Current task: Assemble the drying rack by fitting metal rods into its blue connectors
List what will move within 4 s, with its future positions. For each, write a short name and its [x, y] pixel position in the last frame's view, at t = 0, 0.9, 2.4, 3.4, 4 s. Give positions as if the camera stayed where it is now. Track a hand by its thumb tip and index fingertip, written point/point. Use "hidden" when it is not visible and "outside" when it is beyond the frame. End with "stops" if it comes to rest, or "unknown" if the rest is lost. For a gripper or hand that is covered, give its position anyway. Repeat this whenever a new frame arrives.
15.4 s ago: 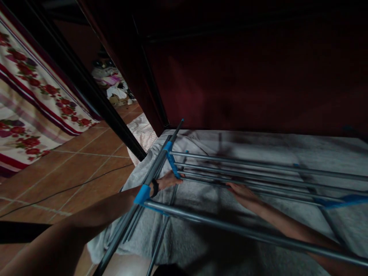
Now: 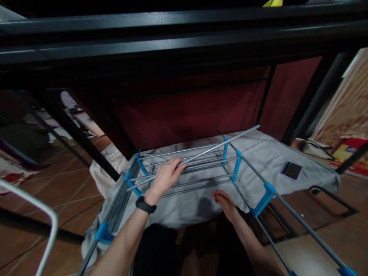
gray metal rod: [183, 163] [188, 204] [189, 197] [210, 167] [182, 186]
left hand: [184, 166]/[183, 165] [173, 211]/[178, 208] [187, 201]/[190, 198] [185, 198]/[184, 187] [189, 198]/[192, 197]
right hand: [217, 195]/[216, 194] [215, 196]/[211, 192] [210, 187]/[210, 185] [195, 178]/[193, 178] [189, 187]/[184, 184]

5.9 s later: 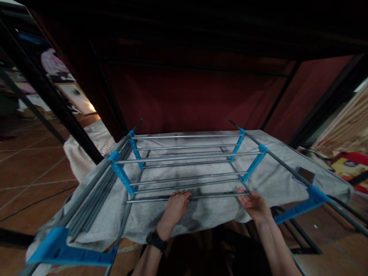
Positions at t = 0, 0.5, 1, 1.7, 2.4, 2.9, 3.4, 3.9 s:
left hand: [186, 201]/[191, 199] [174, 200]/[180, 202] [150, 204]/[156, 203] [142, 197]/[139, 195] [133, 202]/[132, 201] [132, 200]/[129, 200] [127, 204]/[128, 201] [131, 201]/[127, 201]

